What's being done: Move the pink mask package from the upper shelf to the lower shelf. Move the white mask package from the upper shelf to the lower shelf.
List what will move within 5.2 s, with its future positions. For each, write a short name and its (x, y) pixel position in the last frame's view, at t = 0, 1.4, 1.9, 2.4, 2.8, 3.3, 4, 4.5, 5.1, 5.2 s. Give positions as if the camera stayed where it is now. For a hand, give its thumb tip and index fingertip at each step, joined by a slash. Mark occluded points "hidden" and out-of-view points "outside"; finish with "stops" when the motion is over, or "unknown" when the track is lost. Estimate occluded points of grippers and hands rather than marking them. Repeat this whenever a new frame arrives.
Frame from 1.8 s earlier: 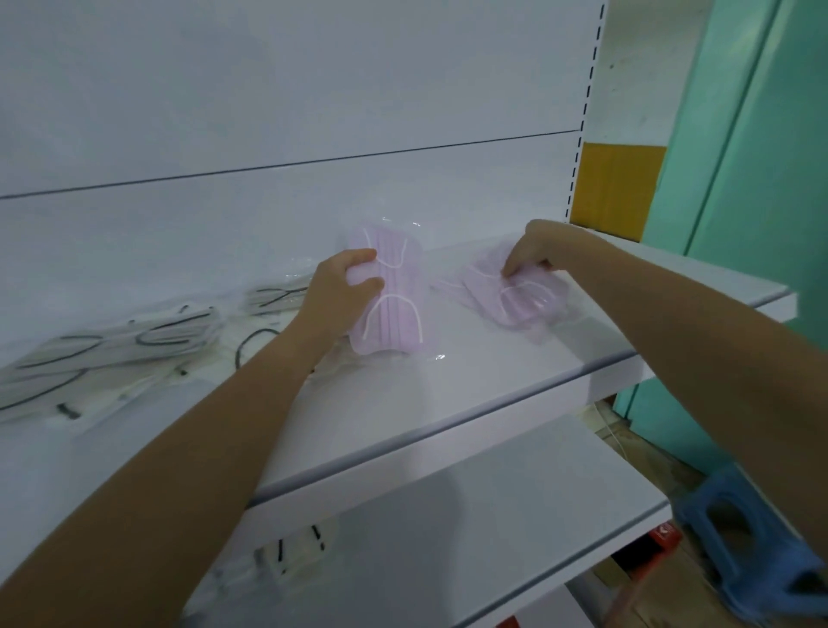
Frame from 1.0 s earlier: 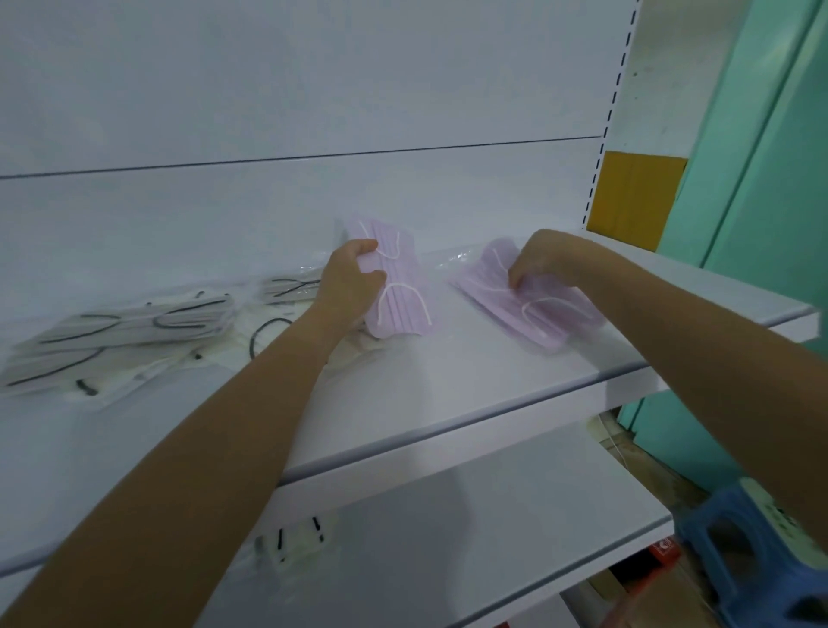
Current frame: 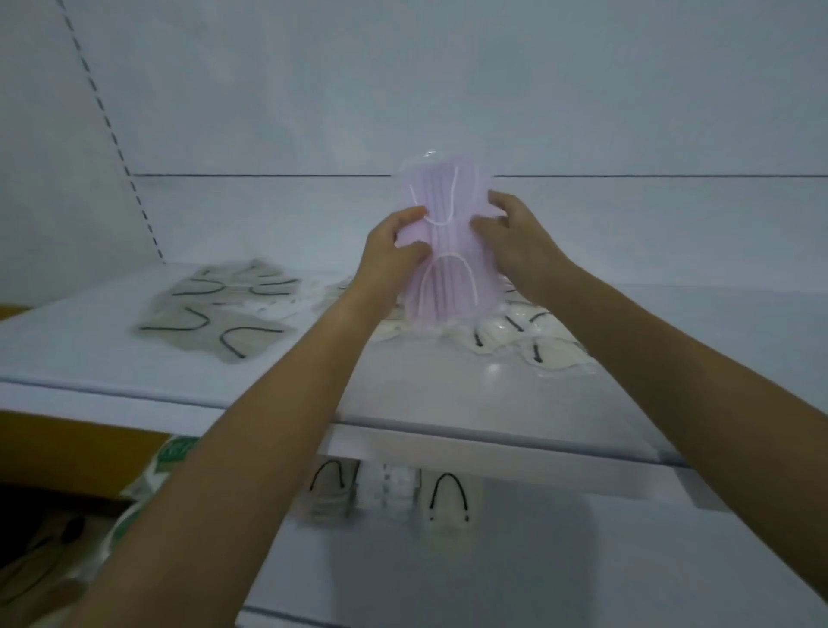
pink mask packages: (449, 241) (224, 525) (272, 451) (246, 454) (198, 473) stops
grayish-white mask packages with black loops: (222, 287) (222, 287) (222, 287) (222, 287) (222, 287) (222, 287) (222, 287) (217, 280) (181, 249) (178, 254)
left hand: (421, 254)/(423, 214) (205, 548)/(221, 524) (241, 464)/(249, 443) (216, 479)/(228, 454) (103, 502)/(142, 461) (188, 321)/(168, 292) (186, 267)/(192, 251) (213, 292)/(226, 263) (169, 250)/(185, 223) (168, 260)/(182, 217)
right hand: (471, 221)/(480, 197) (247, 585)/(244, 550) (284, 467)/(287, 459) (256, 499)/(274, 459) (120, 514)/(122, 460) (243, 307)/(246, 291) (223, 334)/(230, 297) (223, 314)/(235, 282) (185, 342)/(239, 303) (192, 339)/(224, 311)

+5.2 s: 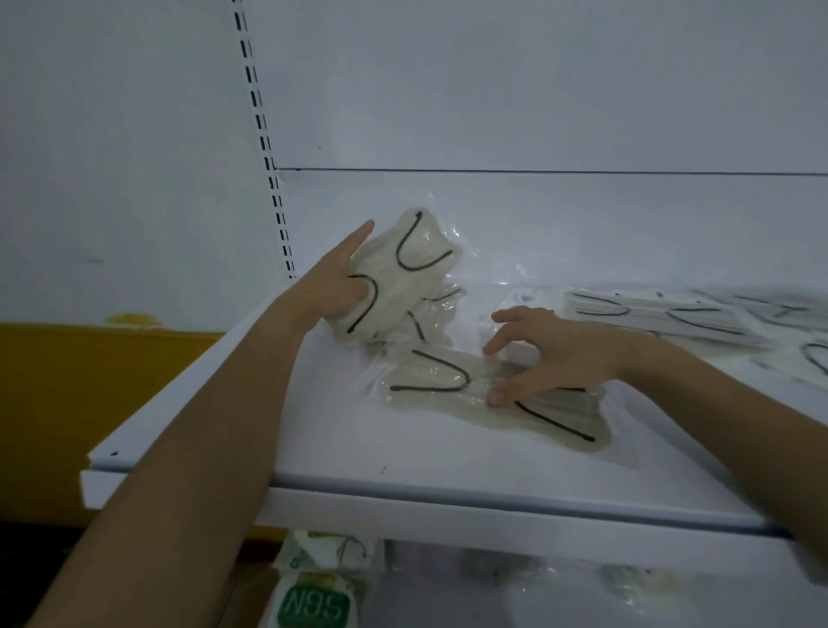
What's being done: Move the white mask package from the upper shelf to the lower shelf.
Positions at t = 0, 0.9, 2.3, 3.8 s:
grayish-white mask packages with black loops: (391, 274) (374, 269) (306, 244) (399, 223)
left hand: (367, 280)/(376, 224) (356, 272)/(341, 229) (283, 260)/(236, 200) (386, 211)/(379, 206)
right hand: (484, 396)/(473, 349) (433, 261)/(468, 246) (431, 313)/(441, 265) (447, 239)/(471, 175)

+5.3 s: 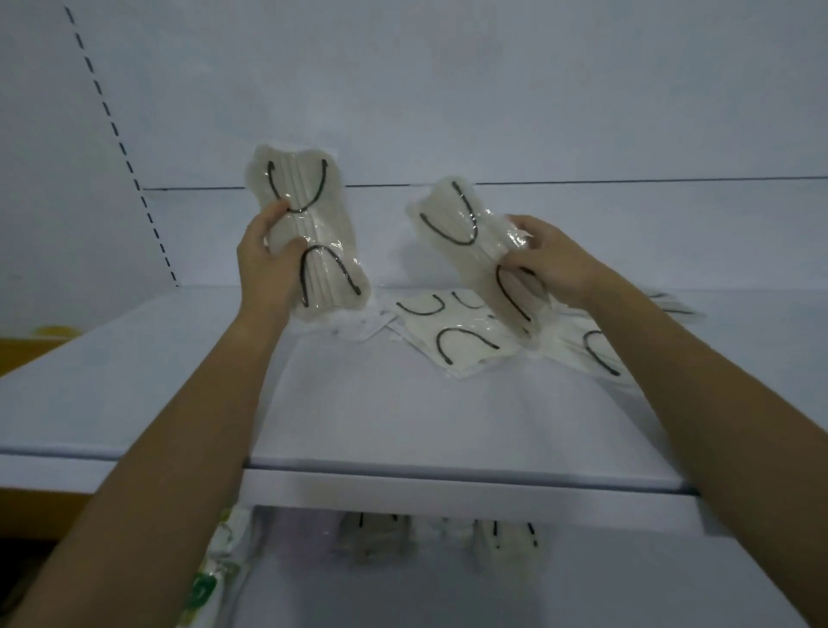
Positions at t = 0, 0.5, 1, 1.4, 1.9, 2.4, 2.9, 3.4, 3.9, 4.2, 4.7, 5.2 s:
grayish-white mask packages with black loops: (310, 233) (478, 232) (510, 248) (507, 243) (569, 273) (524, 279) (527, 276) (592, 247) (328, 456) outside (370, 617) (379, 484)
left hand: (302, 241)/(288, 204) (462, 234)/(449, 195) (502, 246)/(485, 214) (500, 252)/(475, 195) (569, 262)/(556, 235) (522, 270)/(494, 229) (531, 259)/(504, 234) (586, 262)/(543, 183) (317, 511)/(257, 390) outside outside (354, 499)/(353, 484)
right hand: (494, 264)/(491, 225) (553, 210)/(572, 183) (636, 318)/(622, 278) (680, 260)/(678, 224) (637, 252)/(642, 226) (649, 320)/(649, 279) (695, 236)/(700, 222) (608, 259)/(621, 225) (377, 476)/(414, 333) outside outside (389, 502)/(389, 497)

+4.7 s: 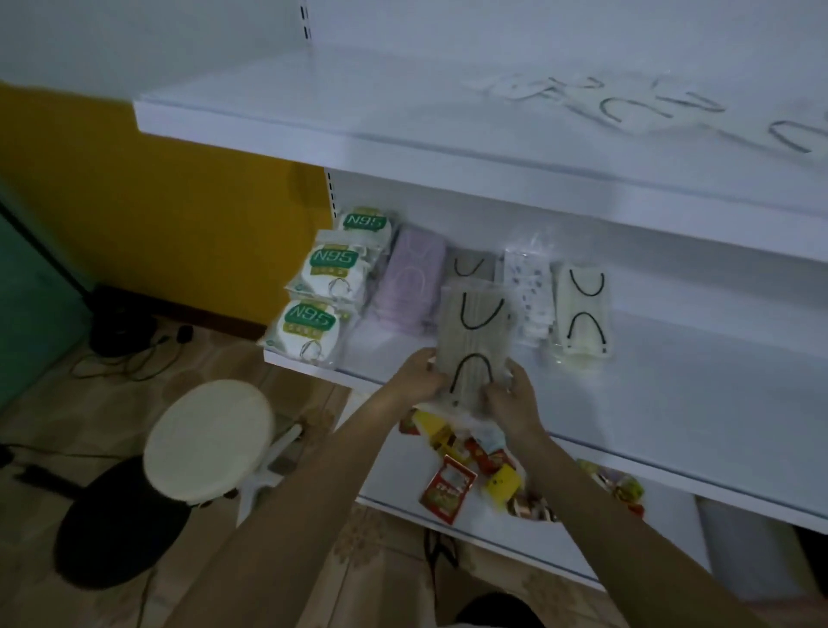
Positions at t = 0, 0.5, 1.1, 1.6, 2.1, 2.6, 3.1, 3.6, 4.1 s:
grayish-white mask packages with black loops: (471, 347) (471, 281) (468, 278) (491, 294) stops
cream-white mask packages with black loops: (621, 104) (621, 104) (621, 104) (621, 104) (621, 104) (613, 103) (626, 59) (609, 13) (595, 16)
left hand: (444, 382)/(453, 365) (449, 286)/(447, 278) (425, 301)/(424, 282) (550, 224)/(550, 200) (637, 92)/(611, 79) (626, 99)/(583, 67) (634, 43)/(633, 8) (598, 12)/outside (582, 4)/outside
right hand: (491, 387)/(488, 360) (479, 293)/(478, 292) (483, 315)/(486, 289) (628, 224)/(605, 175) outside (754, 120)/(768, 89) (818, 36)/outside (704, 72)/(714, 54) (796, 16)/outside

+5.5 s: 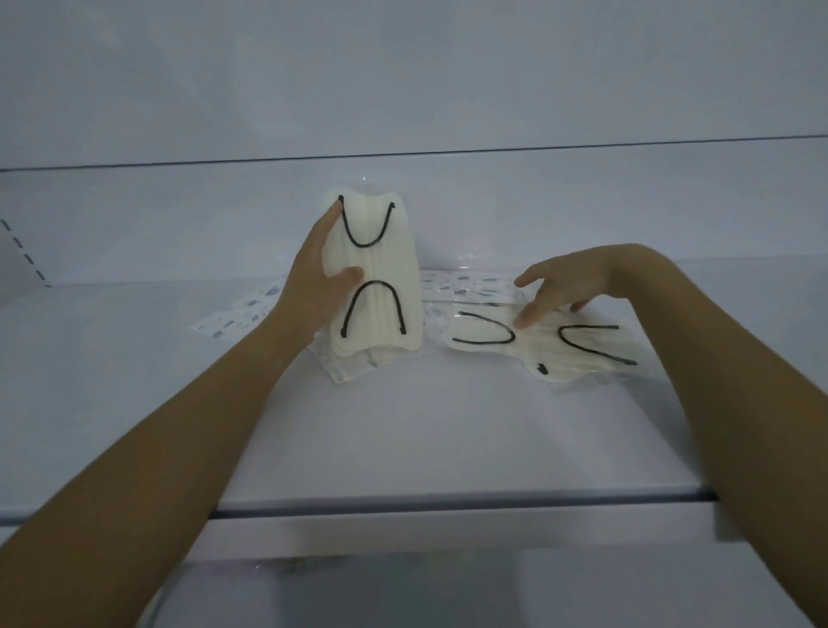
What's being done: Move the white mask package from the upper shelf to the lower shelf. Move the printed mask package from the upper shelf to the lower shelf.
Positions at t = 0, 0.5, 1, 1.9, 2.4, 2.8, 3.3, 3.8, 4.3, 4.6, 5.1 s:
cream-white mask packages with black loops: (371, 269) (385, 270) (376, 274) (383, 249) (164, 346) outside outside (451, 495) (446, 499) (412, 550) (412, 550)
left hand: (356, 266)/(339, 204) (365, 225)/(378, 223) (377, 271)/(316, 205) (379, 245)/(323, 173) (137, 373)/(67, 252) outside outside (422, 505)/(416, 479) (417, 515)/(414, 491) (390, 594)/(381, 545) outside/(193, 594)
right hand: (512, 327)/(512, 287) (450, 257)/(444, 242) (527, 337)/(549, 309) (404, 239)/(455, 200) (258, 339)/(252, 315) outside outside (476, 507)/(480, 473) (471, 503)/(480, 464) (424, 618)/(423, 546) outside/(164, 615)

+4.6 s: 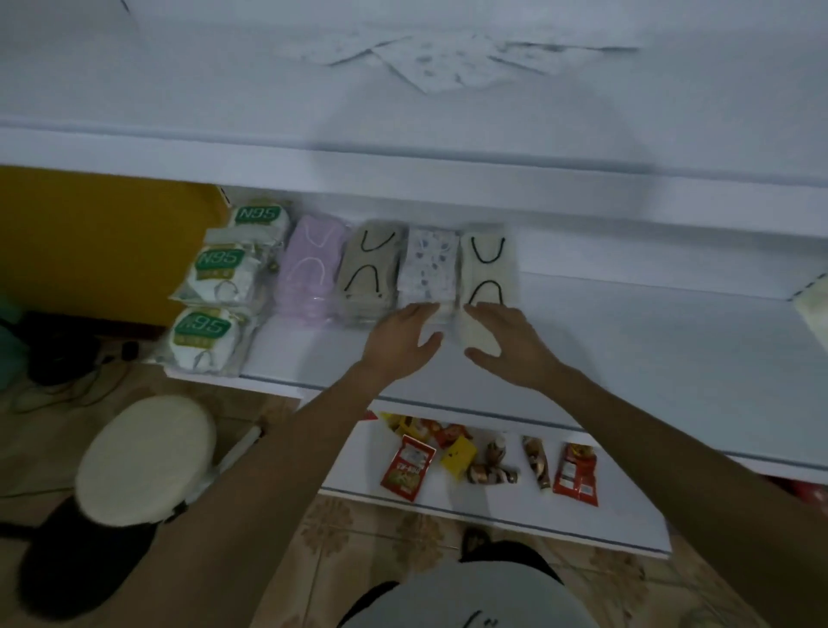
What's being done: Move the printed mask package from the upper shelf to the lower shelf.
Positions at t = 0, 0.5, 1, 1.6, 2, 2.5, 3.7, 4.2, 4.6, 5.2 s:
blue-printed white mask packages: (446, 62) (446, 62) (446, 62) (450, 43) (443, 71) (458, 72) (440, 56) outside outside (79, 244)
left hand: (439, 328)/(434, 298) (286, 213)/(318, 169) (313, 7)/outside (368, 38)/(351, 8) (372, 50)/(354, 16) (398, 45)/(374, 29) (417, 54)/(411, 13) outside outside (56, 284)/(59, 224)
right hand: (463, 350)/(470, 307) (343, 139)/(316, 103) (434, 15)/(459, 4) outside (572, 43)/(584, 5) (586, 25)/(605, 30) (466, 2)/(476, 6) outside outside (129, 249)/(141, 169)

